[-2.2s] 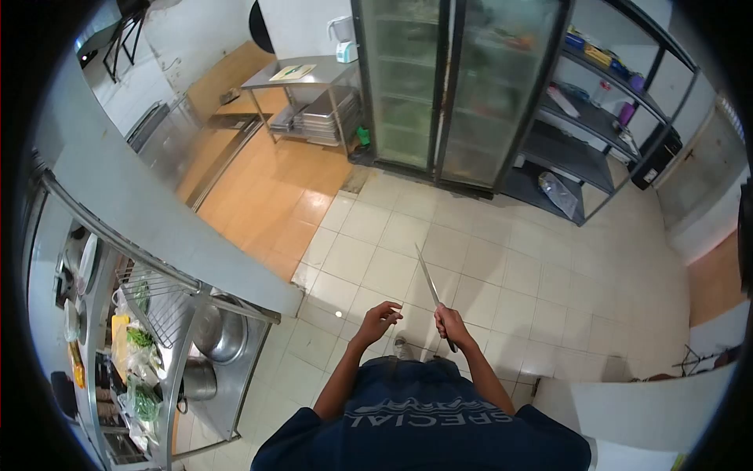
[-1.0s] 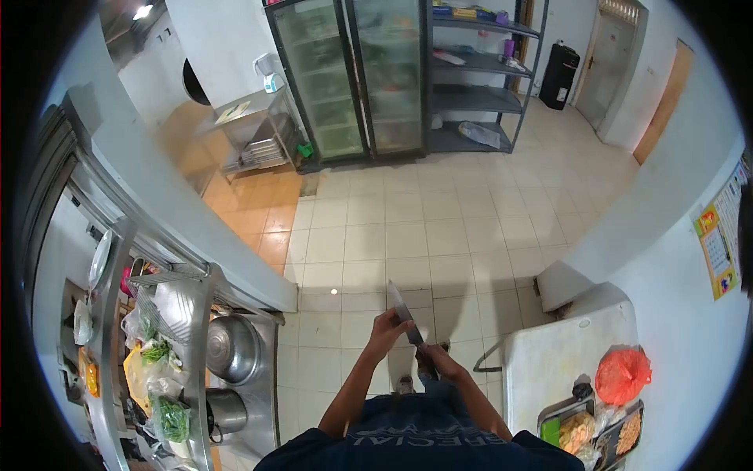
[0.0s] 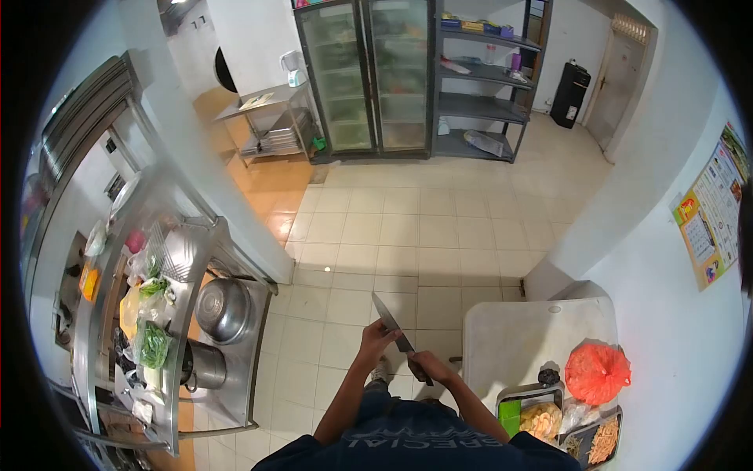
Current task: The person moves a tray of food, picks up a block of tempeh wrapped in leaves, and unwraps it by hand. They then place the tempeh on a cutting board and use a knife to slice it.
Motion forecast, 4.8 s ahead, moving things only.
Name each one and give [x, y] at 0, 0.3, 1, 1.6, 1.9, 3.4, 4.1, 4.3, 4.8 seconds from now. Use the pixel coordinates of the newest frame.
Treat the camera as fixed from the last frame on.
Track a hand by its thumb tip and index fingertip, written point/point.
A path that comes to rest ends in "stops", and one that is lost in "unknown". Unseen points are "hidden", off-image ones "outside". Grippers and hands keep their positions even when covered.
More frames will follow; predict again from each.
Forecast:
large kitchen knife: [398, 336] [385, 329] [372, 297] [408, 325] [452, 356] [529, 389] [538, 404] stops
metal tray of bagged food and leaf-wrapped tempeh: [532, 424] [532, 424] [532, 424] [532, 424] [532, 424] [532, 424] [531, 440] [528, 437] [515, 425]
left hand: [400, 330]/[399, 321] [386, 324]/[384, 317] [372, 287]/[369, 283] [412, 316]/[406, 310] [457, 348]/[452, 341] [507, 396]/[514, 383] [505, 394]/[513, 388] [500, 393]/[509, 386] [489, 379]/[500, 374]
right hand: [409, 349]/[418, 366] [395, 343]/[407, 358] [379, 313]/[389, 328] [410, 350]/[419, 361] [446, 378]/[450, 389] [514, 403]/[510, 411] [517, 420]/[512, 429] stops

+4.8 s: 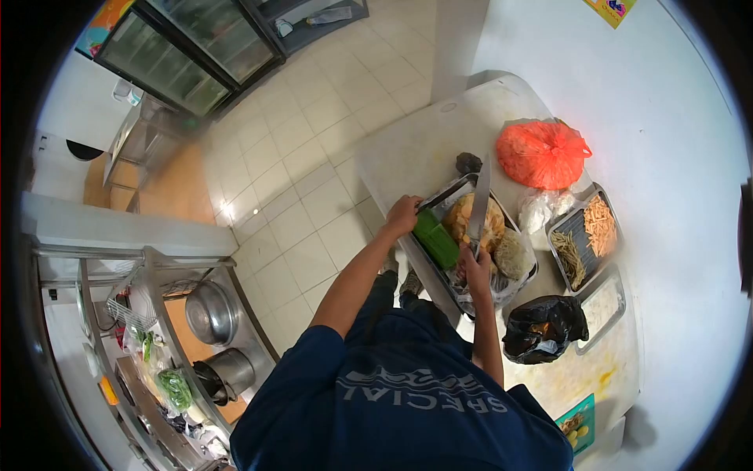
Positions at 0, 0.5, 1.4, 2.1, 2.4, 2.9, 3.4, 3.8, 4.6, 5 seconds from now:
large kitchen knife: [478, 214] [507, 231] [505, 230] [476, 207] [469, 208] [466, 214] [477, 216] [467, 204] [444, 202] [441, 197]
metal tray of carrot sticks and green beans: [584, 238] [584, 238] [584, 238] [584, 238] [584, 238] [586, 238] [583, 237] [579, 241] [574, 241] [566, 214]
pile of cut green beans: [568, 257] [568, 257] [568, 257] [568, 257] [568, 257] [568, 257] [566, 254] [563, 260] [560, 263] [553, 251]
left hand: [414, 209]/[423, 198] [449, 210]/[451, 186] [473, 237]/[476, 202] [481, 241]/[481, 239] [474, 234]/[476, 232] [466, 236]/[467, 237] [480, 241]/[475, 241] [469, 236]/[465, 234] [453, 232]/[448, 232] [452, 227]/[446, 228]
right hand: [464, 241]/[465, 256] [486, 244]/[484, 258] [489, 242]/[487, 255] [469, 251]/[479, 236] [495, 247]/[501, 233] [566, 265]/[559, 267] [562, 260]/[559, 256] [563, 267]/[562, 260] [558, 276]/[560, 264] [556, 268]/[558, 255]

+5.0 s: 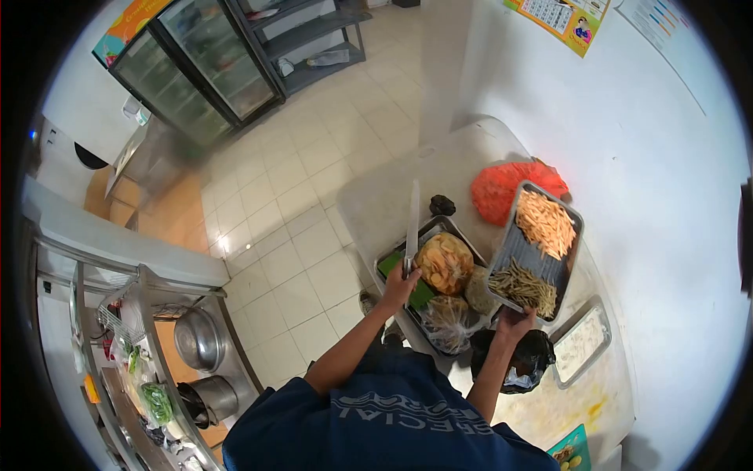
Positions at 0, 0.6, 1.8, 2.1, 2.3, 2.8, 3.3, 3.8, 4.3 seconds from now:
large kitchen knife: [411, 239] [343, 226] [396, 221] stops
metal tray of carrot sticks and green beans: [535, 251] [427, 220] [457, 257] stops
pile of cut green beans: [522, 287] [437, 258] [461, 295] [459, 297] stops
left hand: [420, 267]/[415, 267] [367, 240]/[358, 243] [417, 239]/[411, 233] [419, 237]/[412, 234] [420, 237]/[411, 234] [420, 240]/[410, 236] [418, 238]/[410, 233] stops
right hand: [526, 304]/[528, 291] [452, 270]/[449, 272] [500, 302]/[501, 320] [489, 297]/[495, 294] [484, 304]/[489, 300] [482, 303]/[486, 298] [491, 294]/[492, 289] [500, 287]/[499, 282] [496, 286]/[496, 282]

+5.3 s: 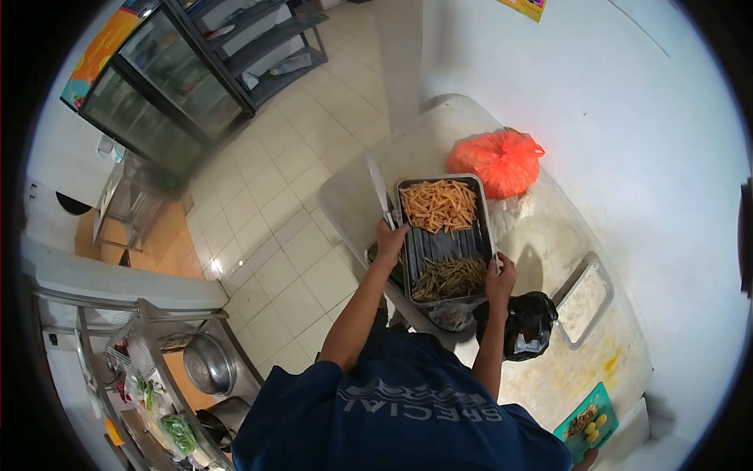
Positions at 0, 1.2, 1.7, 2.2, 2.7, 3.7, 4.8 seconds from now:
large kitchen knife: [384, 203] [336, 167] [341, 161] [327, 155] [312, 205] [306, 232] [296, 206]
metal tray of carrot sticks and green beans: [445, 239] [371, 211] [373, 204] [369, 196] stops
pile of cut green beans: [448, 278] [356, 239] [348, 224] [343, 213] [342, 216] [352, 219] [340, 214]
left hand: [405, 224]/[401, 219] [340, 183]/[331, 176] [350, 167]/[344, 162] [330, 160]/[327, 159] [316, 217]/[314, 217] [312, 245]/[311, 244] [309, 215]/[305, 215]
right hand: [494, 258]/[497, 253] [405, 232]/[409, 232] [387, 231]/[394, 231] [381, 219]/[384, 218] [360, 226]/[359, 208] [374, 200]/[376, 196] [352, 232]/[347, 204]

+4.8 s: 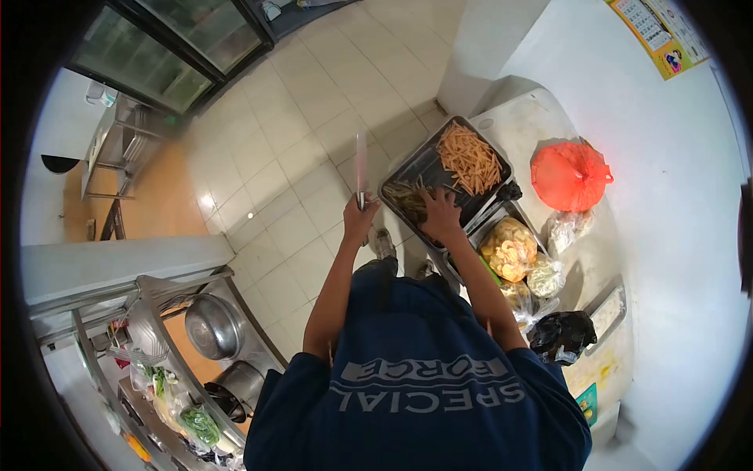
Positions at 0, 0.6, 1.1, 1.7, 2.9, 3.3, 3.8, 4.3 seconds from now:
large kitchen knife: [360, 184] [374, 162] stops
left hand: [379, 199]/[370, 196] [382, 186]/[373, 183] stops
right hand: [425, 224]/[423, 190] [439, 199]/[440, 184] [450, 200]/[440, 186] [441, 203]/[435, 186] [422, 213]/[421, 195] [429, 211]/[432, 193] [439, 209]/[445, 191] [459, 208]/[459, 195]

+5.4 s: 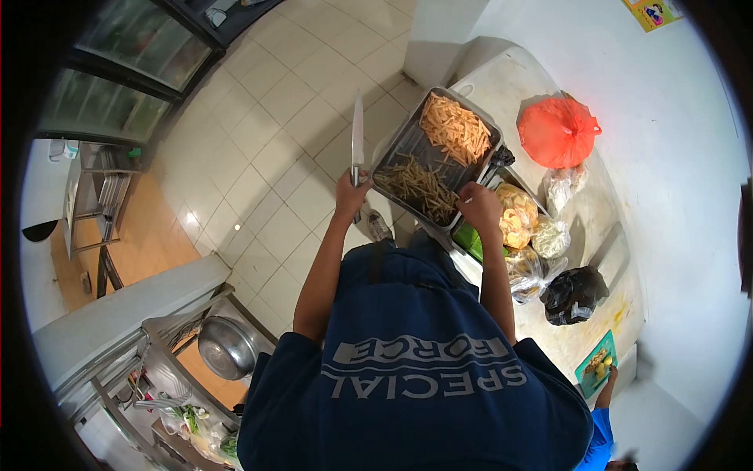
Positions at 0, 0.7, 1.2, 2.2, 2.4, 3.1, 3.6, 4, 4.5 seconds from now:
large kitchen knife: [356, 154] [347, 141] [384, 130] [382, 128] [385, 130] [366, 151] [359, 151] [356, 154] [352, 156]
pile of cut green beans: [416, 187] [416, 187] [416, 187] [416, 187] [416, 187] [412, 182] [409, 183] stops
left hand: [371, 178]/[361, 173] [362, 166]/[353, 167] [408, 173]/[388, 166] [403, 174]/[387, 167] [403, 175]/[389, 169] [377, 174]/[368, 170] [368, 173]/[362, 168] [373, 178]/[367, 172] [369, 180]/[363, 176]
right hand: [461, 198]/[463, 193] [442, 184]/[454, 182] [430, 183]/[441, 176] [423, 183]/[433, 178] [422, 186]/[434, 182] [428, 189]/[435, 165] [430, 189]/[430, 167] [415, 187]/[417, 159] [414, 202]/[410, 185]

